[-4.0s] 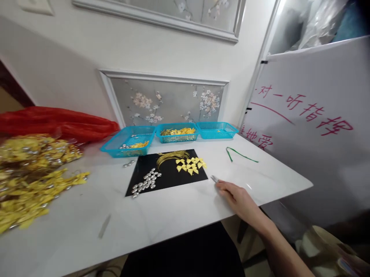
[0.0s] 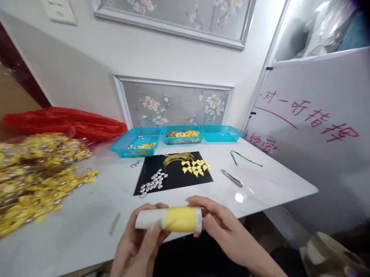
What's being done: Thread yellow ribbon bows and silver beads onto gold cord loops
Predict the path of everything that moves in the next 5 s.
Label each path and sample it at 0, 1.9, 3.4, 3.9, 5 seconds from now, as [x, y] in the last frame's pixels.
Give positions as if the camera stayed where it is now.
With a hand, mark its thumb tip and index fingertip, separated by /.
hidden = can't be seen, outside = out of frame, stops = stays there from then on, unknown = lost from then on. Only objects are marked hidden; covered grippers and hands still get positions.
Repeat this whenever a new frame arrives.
white cone spool of yellow thread: [169, 219] [138, 238] [139, 241] [146, 238] [149, 258]
left hand: [153, 223]/[158, 212] [158, 243]/[143, 219] [155, 244]/[149, 221] [157, 245]/[152, 218] [154, 271]/[166, 239]
right hand: [200, 218]/[187, 203] [178, 240]/[167, 234] [175, 235]/[168, 239] [175, 214]/[158, 267] [181, 184]/[186, 194]

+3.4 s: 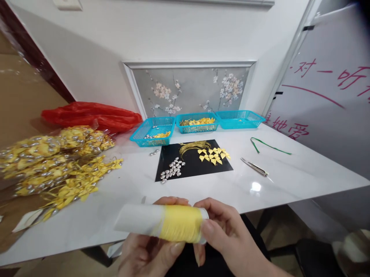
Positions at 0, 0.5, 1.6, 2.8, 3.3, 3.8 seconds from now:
white cone spool of yellow thread: [162, 222] [168, 220] [172, 237] [169, 238] [162, 229] hidden
left hand: [180, 228]/[171, 205] [182, 229]/[173, 202] [181, 251]/[187, 221] [168, 220]/[183, 223] [156, 221]/[163, 202] unknown
right hand: [200, 220]/[191, 222] [196, 199]/[183, 246] [200, 170]/[206, 180] [232, 172]/[235, 181] [199, 210]/[195, 210] [180, 221]/[181, 232]

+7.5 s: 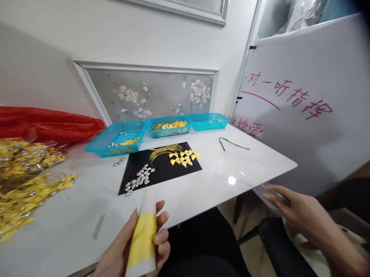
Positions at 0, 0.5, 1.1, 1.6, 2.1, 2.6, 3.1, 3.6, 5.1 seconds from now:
white cone spool of yellow thread: [144, 233] [146, 248] [135, 251] [117, 251] [100, 259] [111, 259] outside outside [100, 268]
metal thread snips: [274, 192] [217, 173] [211, 178] [215, 182] stops
left hand: [151, 214]/[159, 203] [141, 222]/[147, 209] [132, 228]/[129, 217] [88, 240]/[109, 225] [69, 250]/[95, 239] [84, 249]/[102, 230] [85, 248]/[107, 232] [82, 249]/[105, 235] [75, 265]/[94, 240]
right hand: [263, 195]/[264, 191] [220, 176]/[218, 174] [213, 181]/[209, 175] [126, 252]/[120, 242] outside [117, 268]/[130, 239] outside/[86, 276] [113, 267]/[104, 262] [120, 267]/[114, 246]

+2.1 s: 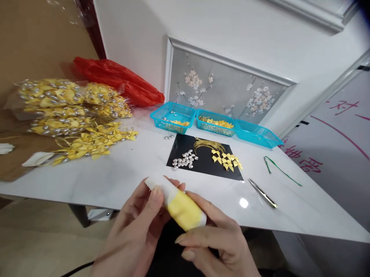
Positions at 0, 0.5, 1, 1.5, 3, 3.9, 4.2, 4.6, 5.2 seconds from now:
white cone spool of yellow thread: [178, 205] [182, 209] [181, 218] [177, 219] [181, 212] [184, 215] [186, 217] [182, 211] [184, 212]
left hand: [165, 184]/[172, 185] [174, 190]/[171, 180] [173, 189]/[179, 184] [176, 189]/[181, 186] [171, 198]/[174, 186] [178, 201]/[181, 192] [172, 199]/[175, 189] [171, 208]/[179, 194] [175, 201]/[182, 191]
right hand: [181, 255]/[177, 239] [192, 221]/[188, 200] [193, 246]/[170, 211] [196, 219]/[176, 208] [195, 221]/[190, 200] [201, 210]/[198, 218] [208, 212]/[195, 216] [199, 213]/[193, 226] [205, 215]/[197, 217]

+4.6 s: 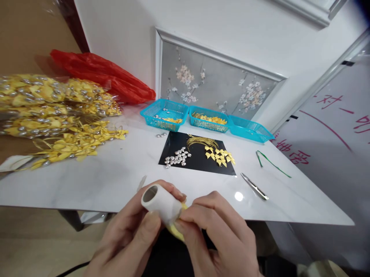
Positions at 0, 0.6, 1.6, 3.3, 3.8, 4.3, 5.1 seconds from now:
white cone spool of yellow thread: [169, 212] [170, 213] [173, 213] [169, 227] [168, 219] [156, 201] [163, 209]
left hand: [157, 209]/[167, 194] [161, 203]/[169, 192] [168, 189]/[169, 188] [161, 190]/[166, 193] [164, 189]/[164, 188] [156, 183]/[154, 186] [154, 187]/[162, 179]
right hand: [186, 213]/[179, 226] [193, 214]/[184, 217] [172, 229]/[177, 199] unknown

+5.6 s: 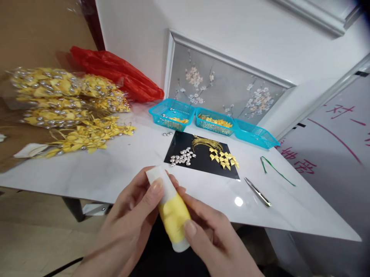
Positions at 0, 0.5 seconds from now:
white cone spool of yellow thread: [171, 209] [173, 224]
left hand: [169, 180]/[172, 178] [176, 181]/[178, 188]
right hand: [187, 220]/[181, 194] [188, 214]/[183, 230]

